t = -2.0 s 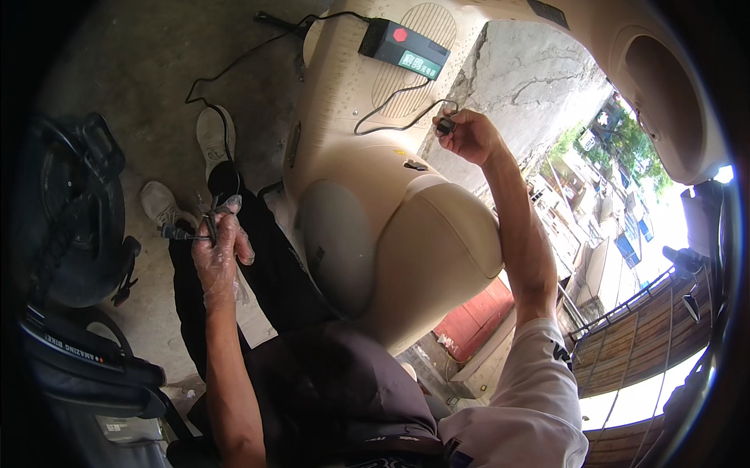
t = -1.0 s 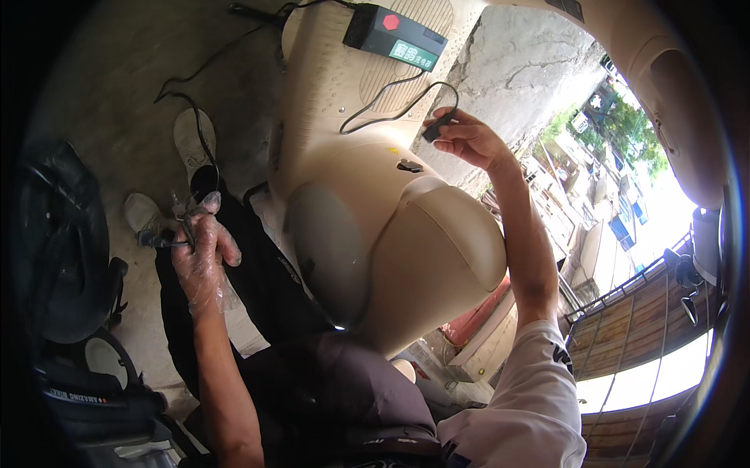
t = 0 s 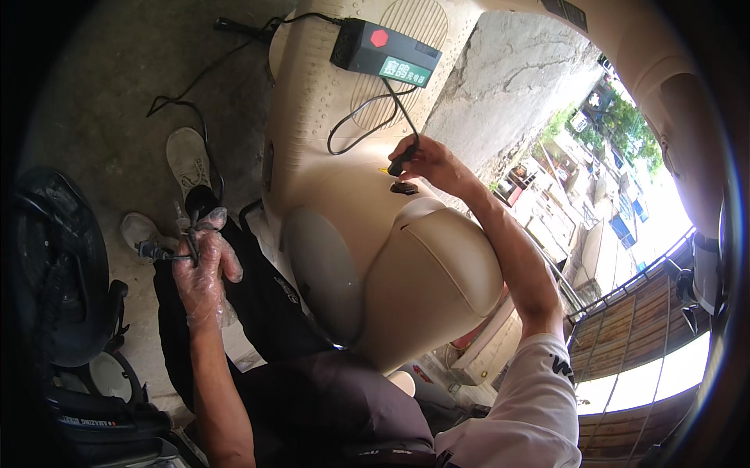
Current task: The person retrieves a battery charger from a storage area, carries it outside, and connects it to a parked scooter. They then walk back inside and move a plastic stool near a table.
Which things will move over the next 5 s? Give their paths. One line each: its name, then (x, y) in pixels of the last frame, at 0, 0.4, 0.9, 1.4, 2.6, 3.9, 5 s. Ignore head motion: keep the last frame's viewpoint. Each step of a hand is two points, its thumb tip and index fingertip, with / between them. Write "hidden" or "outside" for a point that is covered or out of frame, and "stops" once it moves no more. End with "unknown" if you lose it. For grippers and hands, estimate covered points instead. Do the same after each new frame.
black charger connector plug: (398, 165) (388, 166) (402, 165) (405, 178) stops
left hand: (211, 234)/(221, 223) (212, 233)/(224, 221) (215, 231)/(226, 220) (216, 229)/(225, 219) (207, 242)/(227, 235) (234, 442)/(178, 438) unknown
right hand: (404, 165)/(397, 155) (392, 167)/(387, 162) (407, 164)/(402, 153) (412, 174)/(405, 164) (402, 170)/(407, 170) outside/(175, 450) unknown

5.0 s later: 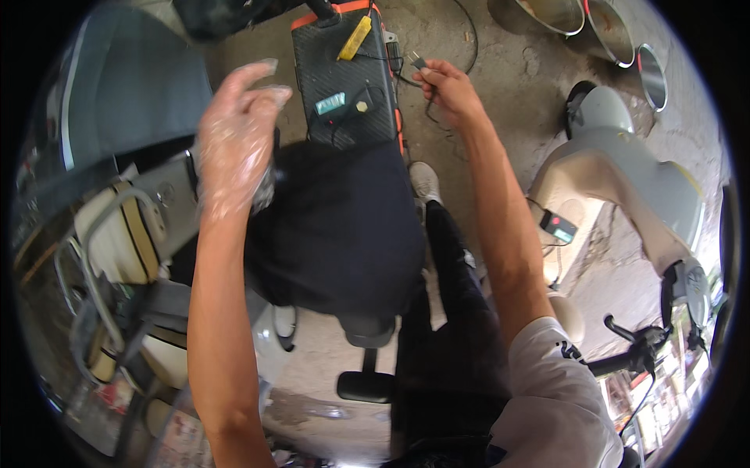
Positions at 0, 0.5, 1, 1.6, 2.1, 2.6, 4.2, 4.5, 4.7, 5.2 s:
black charger mains plug with cord: (420, 64) (401, 68) (387, 44) (363, 38) (362, 45) hidden hidden hidden hidden hidden
yellow power strip: (355, 39) (355, 39) (352, 40) (350, 40) (348, 45) hidden hidden hidden hidden (380, 51)
left hand: (279, 92)/(277, 68) (359, 38)/(340, 31) (362, 26)/(355, 30) (360, 26)/(363, 28) stops
right hand: (429, 70)/(426, 66) (405, 74)/(408, 75) (384, 49)/(389, 46) (368, 39)/(370, 38) (367, 39)/(371, 39) (368, 38)/(371, 36) (449, 182)/(452, 175) (461, 232)/(465, 224) (469, 268)/(469, 261) (445, 383)/(428, 384)

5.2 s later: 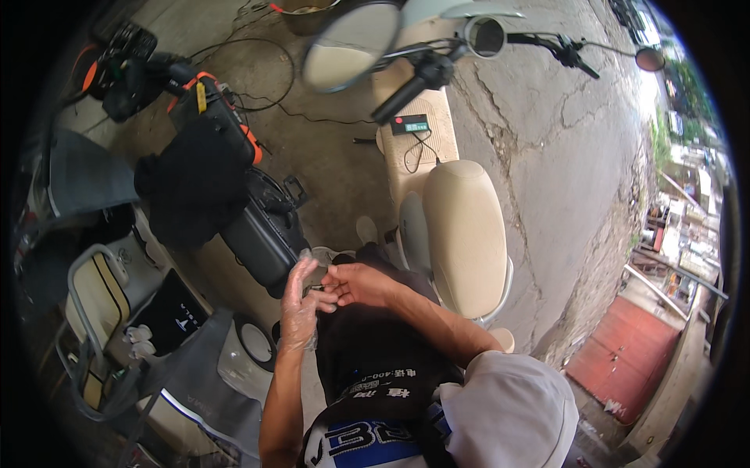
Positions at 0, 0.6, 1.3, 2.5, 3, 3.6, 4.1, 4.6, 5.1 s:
bunch of keys: (314, 276) (389, 273) (366, 290) (373, 326) (328, 270) (344, 274) (358, 277) (393, 296) (426, 323)
left hand: (317, 294)/(307, 258) (388, 280)/(385, 276) (362, 295)/(361, 294) (374, 331)/(367, 325) (331, 266)/(325, 270) (353, 256)/(348, 262) (357, 271)/(354, 274) (390, 301)/(387, 301) (426, 326)/(422, 323)
right hand: (334, 266)/(325, 280) (408, 263)/(401, 261) (450, 288)/(451, 298) (434, 317)/(437, 319) (442, 247)/(439, 249) (449, 240)/(446, 249) (443, 232)/(438, 240) (413, 295)/(408, 295) (432, 323)/(428, 319)

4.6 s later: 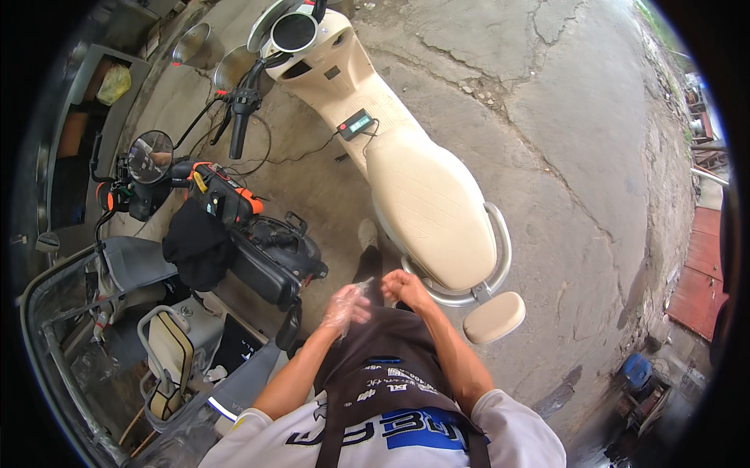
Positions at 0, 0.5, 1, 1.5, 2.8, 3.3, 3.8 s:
bunch of keys: (364, 285) (399, 305) (444, 322) (485, 360) (564, 438) outside outside
left hand: (358, 290)/(363, 291) (393, 307)/(396, 306) (430, 332)/(429, 331) (467, 369)/(458, 369) (572, 436)/(570, 432) (592, 377)/(590, 375) (569, 463)/(568, 462)
right hand: (386, 280)/(387, 281) (407, 303)/(405, 300) (467, 310)/(461, 311) (498, 357)/(492, 355) (562, 443)/(565, 437) outside outside

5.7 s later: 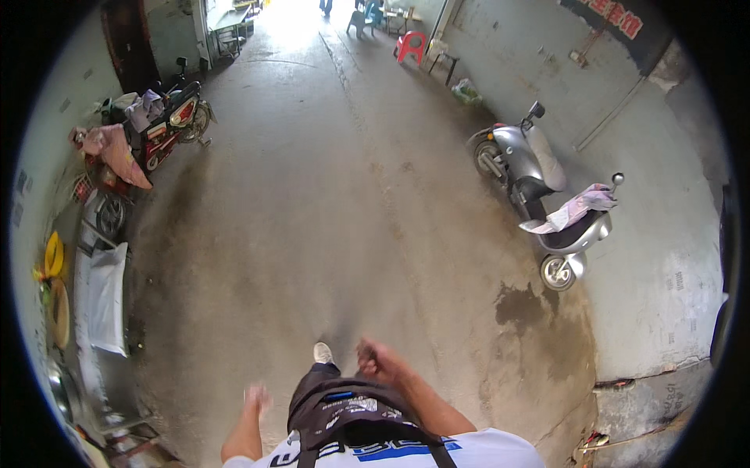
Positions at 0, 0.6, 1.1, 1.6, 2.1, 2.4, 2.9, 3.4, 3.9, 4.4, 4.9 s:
bunch of keys: (364, 355) (323, 127) (321, 75) (312, 41) (308, 24) (304, 19) (298, 18) (307, 5) (301, 4) outside outside
grey plastic stool with backrest: (357, 22) (357, 22) (357, 22) (357, 22) (357, 22) (357, 22) (357, 22) (357, 22) (355, 23) (345, 12) outside
left hand: (264, 389)/(263, 392) (237, 275)/(239, 281) (258, 118)/(259, 122) (284, 56)/(285, 62) (305, 26)/(310, 27) (305, 19)/(306, 20) (297, 18)/(298, 19) (306, 4)/(306, 5) (301, 4)/(301, 5) outside outside
right hand: (367, 336)/(361, 350) (324, 126)/(319, 129) (321, 73)/(321, 76) (313, 40)/(311, 43) (308, 22)/(310, 22) (320, 22)/(321, 24) (333, 29)/(333, 30) (348, 23)/(346, 26) (363, 26)/(364, 26) (348, 15)/(347, 19) (338, 1)/(336, 3)

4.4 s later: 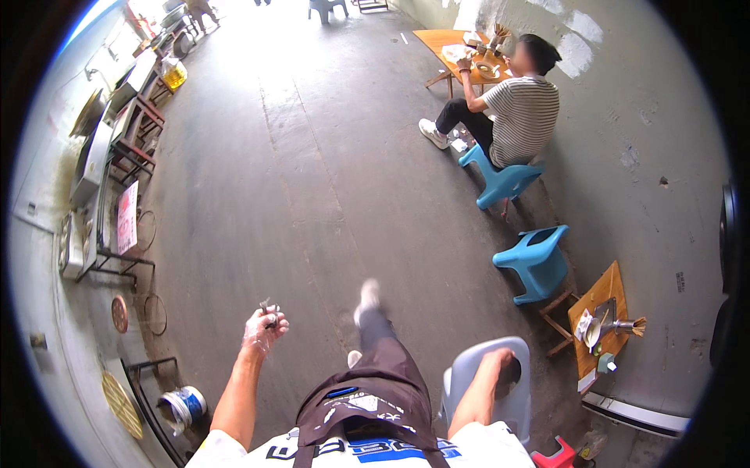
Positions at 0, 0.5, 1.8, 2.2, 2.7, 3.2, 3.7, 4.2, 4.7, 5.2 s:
bunch of keys: (268, 314) (235, 180) (306, 20) (311, 2) (297, 7) (271, 6) outside outside outside outside
grey plastic stool with backrest: (486, 392) (371, 134) (414, 26) stops
grey plastic stool with backrest and sticker: (327, 8) (327, 8) (327, 8) (327, 8) (327, 8) (327, 8) (337, 7) (376, 10) (389, 18) outside
left hand: (274, 317)/(272, 309) (238, 180)/(237, 177) (308, 20)/(306, 21) (314, 2)/(311, 4) (298, 7)/(296, 8) (272, 5)/(270, 7) outside outside outside outside
right hand: (491, 379)/(482, 376) (415, 154)/(404, 156) (414, 31)/(420, 34) (418, 34)/(422, 37) (348, 7)/(347, 9) (317, 3)/(314, 4) outside/(348, 0) (391, 8)/(389, 8) (412, 20)/(408, 26) (356, 5)/(355, 6)

